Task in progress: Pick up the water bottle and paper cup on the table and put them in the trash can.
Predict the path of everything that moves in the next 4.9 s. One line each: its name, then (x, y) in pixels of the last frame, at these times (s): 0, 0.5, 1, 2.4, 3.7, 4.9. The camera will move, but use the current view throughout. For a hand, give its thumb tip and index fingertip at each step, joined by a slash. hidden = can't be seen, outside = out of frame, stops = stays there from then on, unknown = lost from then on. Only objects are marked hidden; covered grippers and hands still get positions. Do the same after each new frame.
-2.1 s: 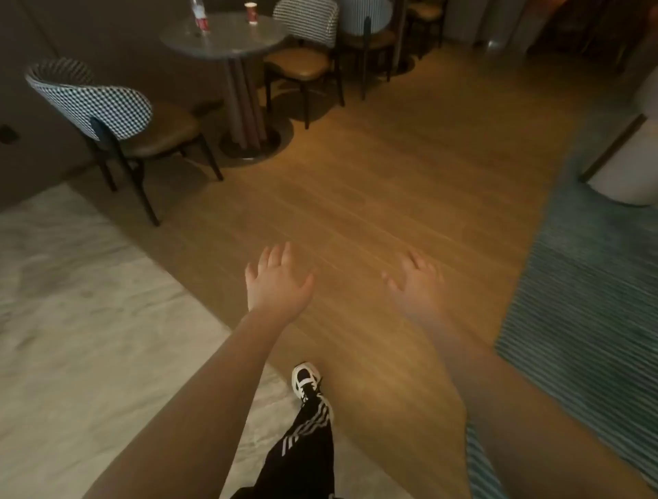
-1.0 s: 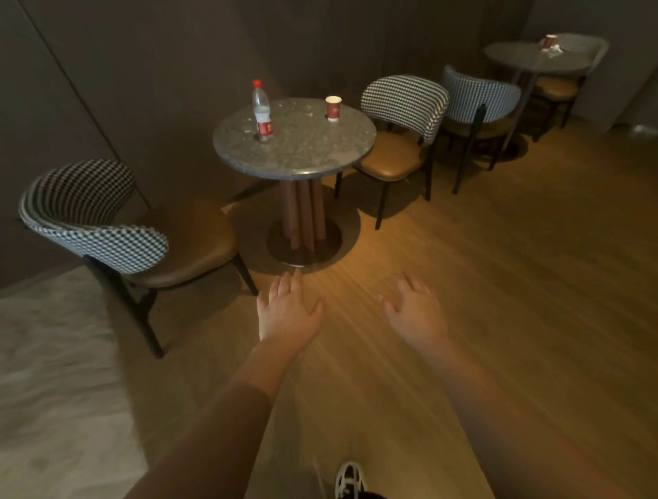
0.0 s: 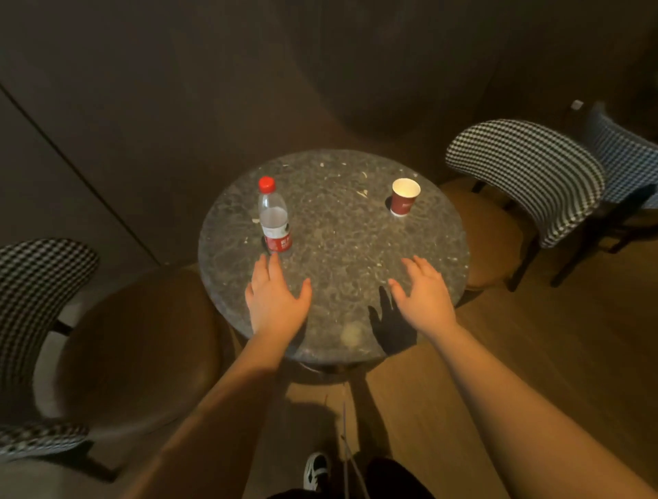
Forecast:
plastic water bottle with red cap: (273, 217) (273, 217) (293, 211) outside hidden hidden
red paper cup: (404, 197) (404, 197) (402, 196) outside hidden hidden
left hand: (307, 276)/(271, 249) (304, 213)/(245, 210) (318, 199)/(289, 195) outside unknown
right hand: (391, 277)/(404, 257) (404, 211)/(409, 193) (392, 200)/(408, 176) outside unknown

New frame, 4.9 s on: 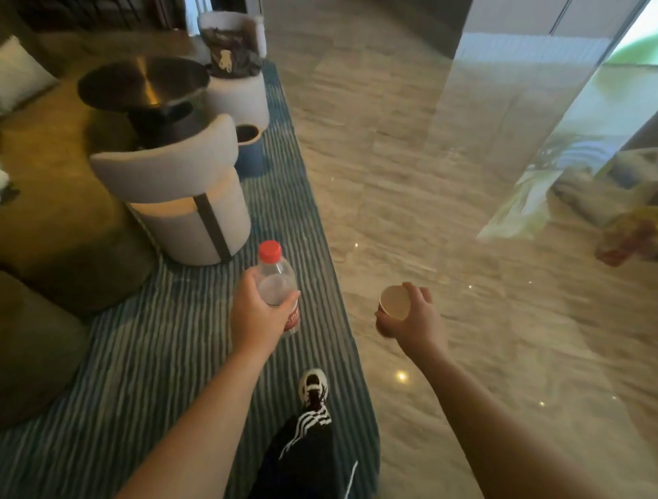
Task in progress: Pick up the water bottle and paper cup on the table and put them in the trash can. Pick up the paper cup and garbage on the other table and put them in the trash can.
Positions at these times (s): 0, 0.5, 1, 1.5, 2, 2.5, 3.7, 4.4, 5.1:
plastic water bottle with red cap: (278, 286) (277, 159) (268, 116) (247, 105) (229, 116) (245, 131) (245, 131) hidden hidden
red paper cup: (394, 308) (358, 142) (331, 90) (304, 59) (261, 54) (240, 76) (236, 50) hidden hidden
left hand: (298, 292)/(270, 269) (297, 107)/(276, 95) (288, 63)/(274, 54) (266, 47)/(252, 43) (237, 55)/(223, 57) (236, 76)/(220, 86) (221, 58)/(216, 67) (252, 106)/(256, 119) (122, 225)/(117, 254)
right hand: (376, 312)/(402, 282) (345, 136)/(361, 121) (323, 85)/(331, 76) (299, 56)/(302, 48) (259, 54)/(257, 49) (241, 77)/(234, 74) (213, 54)/(199, 56) (220, 107)/(204, 116) (85, 209)/(61, 223)

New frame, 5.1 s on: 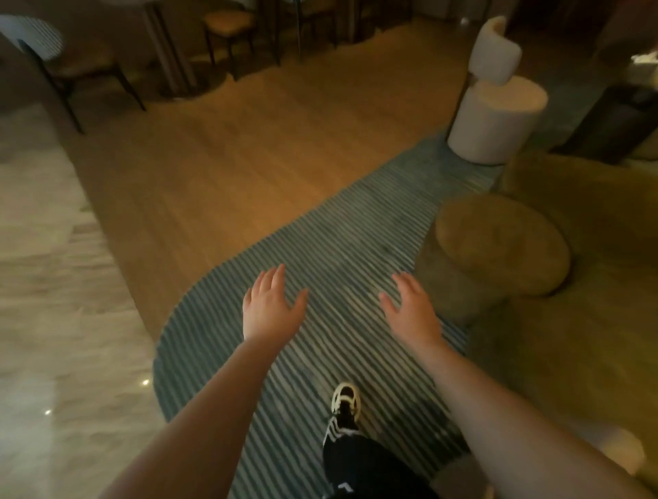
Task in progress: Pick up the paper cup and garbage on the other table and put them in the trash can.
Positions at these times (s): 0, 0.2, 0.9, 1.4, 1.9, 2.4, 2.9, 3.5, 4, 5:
left hand: (305, 286)/(280, 262) (318, 201)/(296, 185) (336, 74)/(325, 68) (374, 35)/(366, 32) outside outside outside outside outside (657, 41)/outside
right hand: (382, 292)/(394, 274) (383, 205)/(394, 194) (381, 79)/(391, 78) (406, 41)/(415, 40) (442, 4)/(451, 5) outside outside outside outside/(616, 2) (648, 44)/(652, 51)

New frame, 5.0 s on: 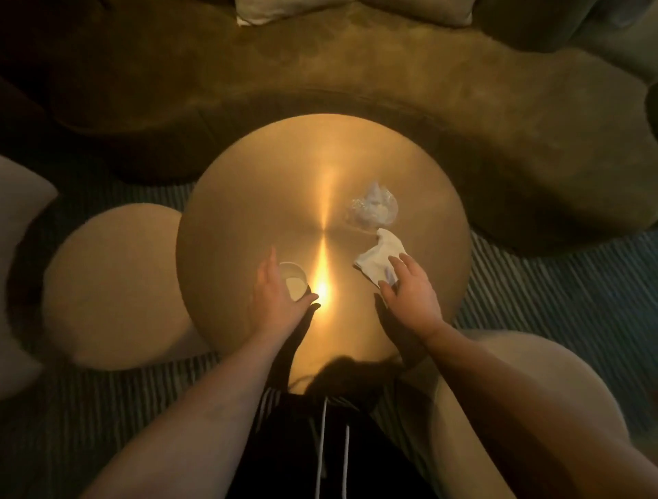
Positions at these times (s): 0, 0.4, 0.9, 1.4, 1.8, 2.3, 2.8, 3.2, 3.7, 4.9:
red paper cup: (292, 282) (299, 256) (295, 227) (283, 219) (370, 255) outside outside outside outside outside
crumpled white tissue and clear plastic wrapper: (379, 252) (375, 253) (379, 206) (359, 209) (441, 285) outside outside outside outside outside
left hand: (317, 292)/(271, 248) (316, 263)/(290, 227) (313, 236)/(288, 197) (300, 229)/(279, 188) (379, 282)/(374, 227) outside outside outside outside outside
right hand: (380, 280)/(391, 255) (368, 277)/(380, 240) (391, 216)/(390, 213) (363, 227)/(362, 214) (442, 301)/(444, 287) outside outside outside outside outside

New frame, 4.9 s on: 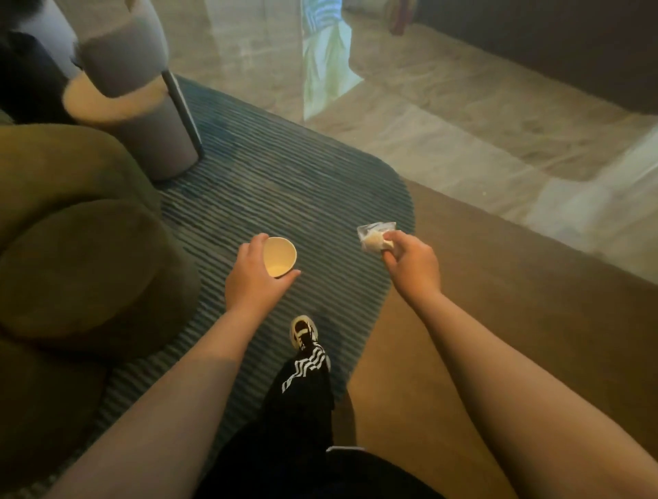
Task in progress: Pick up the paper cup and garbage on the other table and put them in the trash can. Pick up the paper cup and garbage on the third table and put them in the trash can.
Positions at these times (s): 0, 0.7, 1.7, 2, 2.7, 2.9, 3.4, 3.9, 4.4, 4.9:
red paper cup: (278, 257) (247, 42) outside outside outside outside outside hidden hidden hidden
crumpled white tissue and clear plastic wrapper: (376, 238) (314, 74) outside outside outside outside (90, 28) (101, 54) stops
left hand: (299, 269)/(268, 236) (261, 49)/(239, 33) outside outside outside outside outside/(63, 3) outside/(59, 9) outside outside
right hand: (385, 249)/(382, 239) (312, 46)/(311, 43) outside outside outside outside outside outside/(65, 1) outside outside

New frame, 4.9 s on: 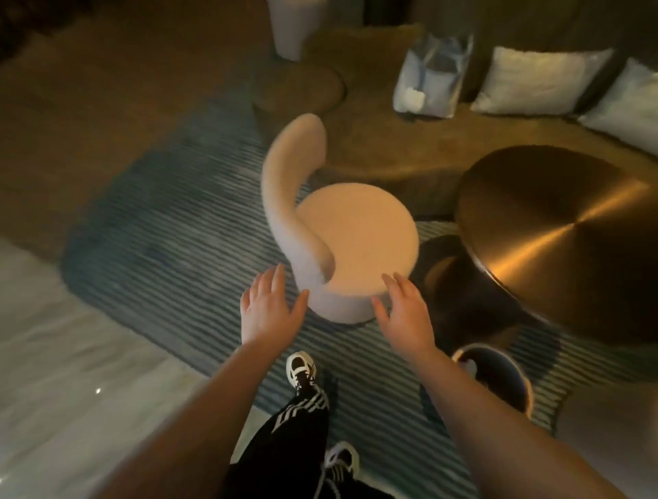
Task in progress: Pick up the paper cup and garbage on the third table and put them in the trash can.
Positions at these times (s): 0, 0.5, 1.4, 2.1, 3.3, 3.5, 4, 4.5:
left hand: (305, 288)/(278, 264) (160, 247)/(130, 238) (135, 54)/(118, 52) outside outside outside outside outside
right hand: (374, 295)/(385, 273) (226, 230)/(234, 215) (186, 51)/(195, 49) outside outside outside outside outside

